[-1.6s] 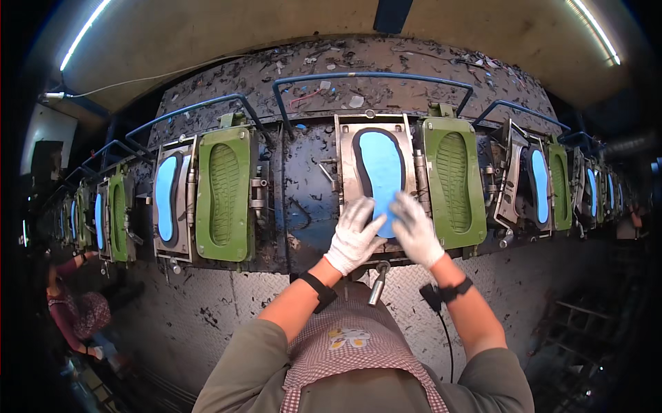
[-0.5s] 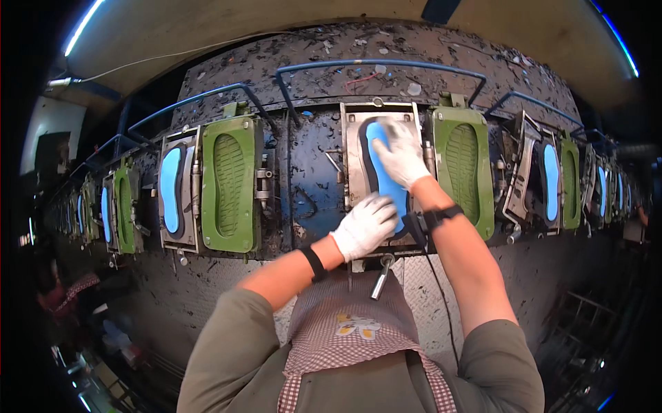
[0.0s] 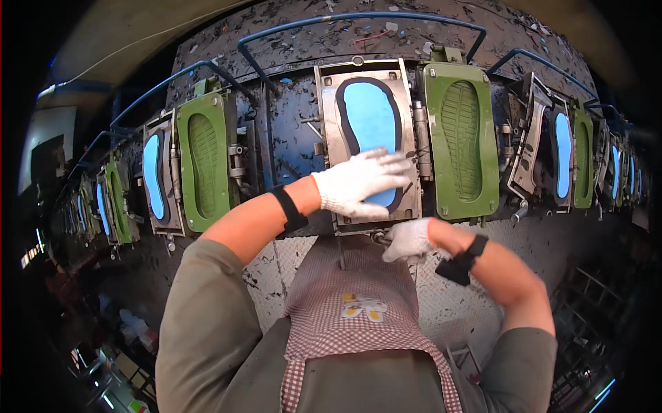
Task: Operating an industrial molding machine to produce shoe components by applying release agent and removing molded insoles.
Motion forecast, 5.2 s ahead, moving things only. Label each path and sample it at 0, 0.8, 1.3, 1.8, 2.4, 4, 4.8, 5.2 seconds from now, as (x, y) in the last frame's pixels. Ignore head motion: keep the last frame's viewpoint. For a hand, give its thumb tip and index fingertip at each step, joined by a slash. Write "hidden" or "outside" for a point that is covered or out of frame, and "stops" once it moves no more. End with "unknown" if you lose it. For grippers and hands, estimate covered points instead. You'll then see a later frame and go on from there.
blue insole with black rim: (563, 155) (566, 146) (557, 149) (584, 167) (578, 160) (570, 158) stops
hinged metal mold frame: (533, 139) (533, 139) (545, 142) (542, 155) (561, 157) stops
metal clamp lever: (391, 242) (377, 248) (377, 248) hidden hidden hidden hidden hidden
metal clamp lever: hidden (581, 236) (581, 236) (581, 236) (581, 236) (570, 221) (577, 220) (581, 220)
left hand: (383, 202)/(399, 164) (284, 155)/(293, 157) (518, 198)/(512, 170) (524, 184)/(510, 177) (550, 197)/(558, 184) (473, 128)/(468, 129) (582, 201)/(583, 189) (591, 187)/(590, 176)
right hand: (379, 259)/(394, 258) (540, 180)/(543, 174) (541, 130)/(541, 126) (601, 136)/(602, 124) (556, 139)/(561, 122) (555, 229)/(552, 221) (602, 149)/(602, 147) (601, 145)/(599, 141)

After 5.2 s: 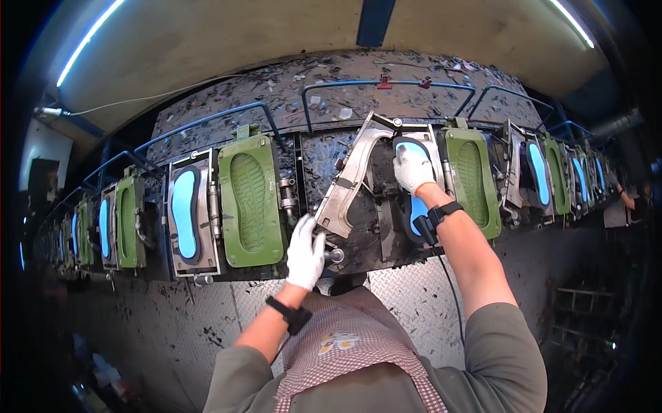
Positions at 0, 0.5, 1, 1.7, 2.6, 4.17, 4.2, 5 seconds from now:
blue insole with black rim: (417, 186) (417, 195) (417, 195) (410, 188) (411, 193) (401, 197) stops
hinged metal mold frame: (354, 178) (405, 199) (414, 196) stops
metal clamp lever: (331, 256) (331, 256) (331, 256) (331, 256) (331, 256) (426, 295) (426, 294) (437, 274)
left hand: (323, 236)/(315, 220) (409, 254)/(375, 230) (412, 247)/(414, 219) (412, 235)/(413, 223) (420, 234)/(420, 227) (426, 253)/(439, 231) (425, 251)/(440, 231) (345, 238)/(347, 248)
right hand: (395, 158)/(398, 154) (419, 149)/(419, 143) (427, 174)/(435, 175) (423, 175)/(423, 175) (430, 174)/(431, 180) (437, 283)/(437, 279) (426, 289)/(427, 288) (440, 281)/(437, 270)

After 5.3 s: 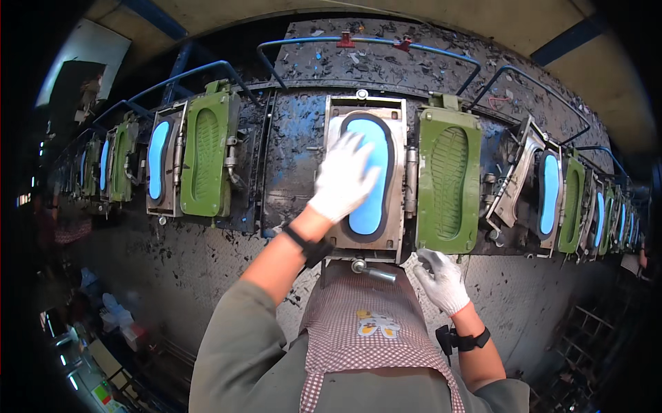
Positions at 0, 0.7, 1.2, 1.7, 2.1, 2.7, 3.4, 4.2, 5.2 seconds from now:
hinged metal mold frame: (516, 177) (516, 177) (538, 194) stops
left hand: (363, 166)/(358, 146) (483, 220)/(490, 196) (513, 236)/(494, 211) (525, 238)/(524, 206) (536, 222)/(537, 215) (526, 231)/(534, 220) (532, 238)/(540, 226) (471, 212)/(464, 216) (581, 248)/(586, 232)
right hand: (416, 270)/(421, 253) (530, 168)/(527, 168) (531, 168)/(528, 165) (541, 189)/(541, 179) (541, 163)/(536, 162) (528, 164)/(533, 150) (526, 271)/(519, 273) (534, 269)/(535, 260) (584, 200)/(584, 197)

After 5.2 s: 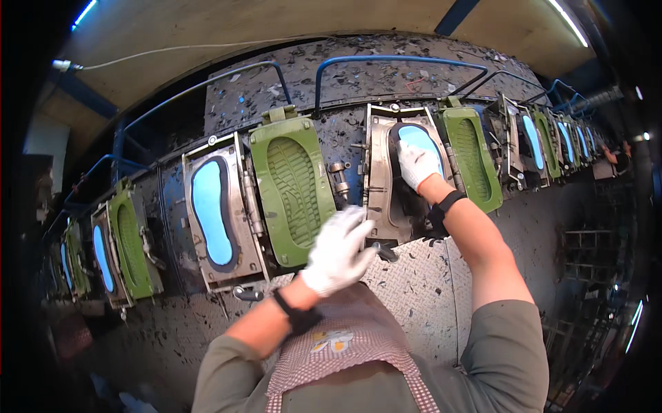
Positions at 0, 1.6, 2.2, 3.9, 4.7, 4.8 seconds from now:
blue insole with black rim: (422, 160) (428, 171) (419, 170) (433, 169) stops
metal clamp lever: (386, 253) (386, 253) (454, 256) (457, 243) (491, 226) (491, 226)
left hand: (363, 247)/(359, 218) (431, 224)/(431, 209) (438, 229)/(442, 201) (463, 253)/(454, 253) (509, 172)/(490, 163) (518, 179)/(496, 171)
right hand: (394, 157)/(396, 153) (404, 160)/(404, 149) (434, 262)/(436, 269) (491, 149)/(489, 148) (508, 127)/(504, 127) (511, 126)/(506, 125)

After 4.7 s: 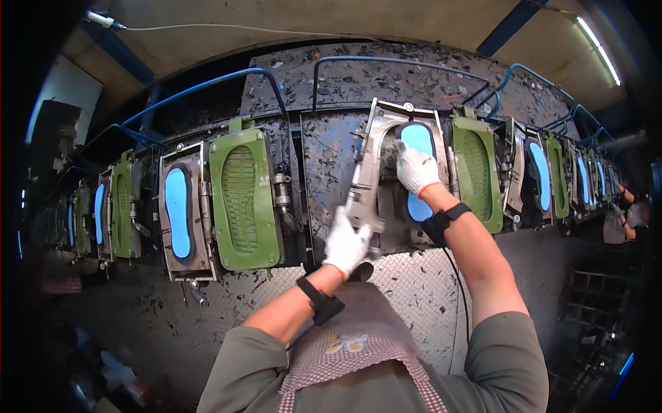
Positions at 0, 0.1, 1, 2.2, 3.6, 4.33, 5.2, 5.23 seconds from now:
blue insole with black rim: (541, 176) (541, 176) (541, 176) (541, 176) (539, 161) (530, 174) (543, 174) (542, 173)
hinged metal mold frame: (372, 173) (412, 178) stops
hinged metal mold frame: (515, 171) (515, 171) (515, 171) (515, 171) (515, 171) (514, 171) (532, 176) (532, 176)
metal clamp lever: hidden (425, 273) (425, 273) (431, 270) (449, 264) (449, 264) hidden hidden
left hand: (367, 226)/(341, 207) (395, 239)/(364, 218) (416, 230)/(414, 216) (332, 160)/(340, 166) (323, 202)/(325, 202) (512, 211)/(497, 194) (531, 214)/(535, 201) (531, 214)/(535, 201)
right hand: (399, 151)/(399, 151) (400, 150)/(398, 147) (415, 198)/(420, 199) (434, 278)/(430, 273) (531, 177)/(532, 167) (515, 152)/(513, 151) (522, 153)/(520, 144) (519, 153)/(517, 145)

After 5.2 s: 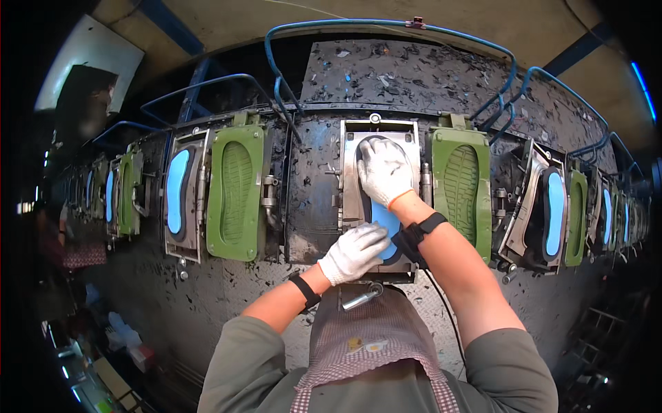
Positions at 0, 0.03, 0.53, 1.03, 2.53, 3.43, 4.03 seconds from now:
blue insole with black rim: (554, 213) (554, 213) (554, 213) (554, 213) (541, 207) (557, 214) (545, 214)
hinged metal mold frame: (524, 202) (524, 202) (524, 202) (524, 202) (524, 202) (537, 213) (540, 215)
metal clamp lever: (360, 299) (360, 299) (360, 299) (395, 298) (415, 305) stops
left hand: (379, 261)/(386, 241) (378, 261)/(386, 242) (376, 261)/(399, 248) (373, 215)/(376, 187) (392, 249)/(384, 233) (521, 240)/(503, 231) (538, 259)/(545, 246)
right hand: (364, 160)/(367, 146) (363, 160)/(366, 147) (388, 273)/(391, 277) (390, 312)/(393, 307) (538, 196)/(534, 183) (553, 217)/(559, 198) (536, 198)/(543, 180)

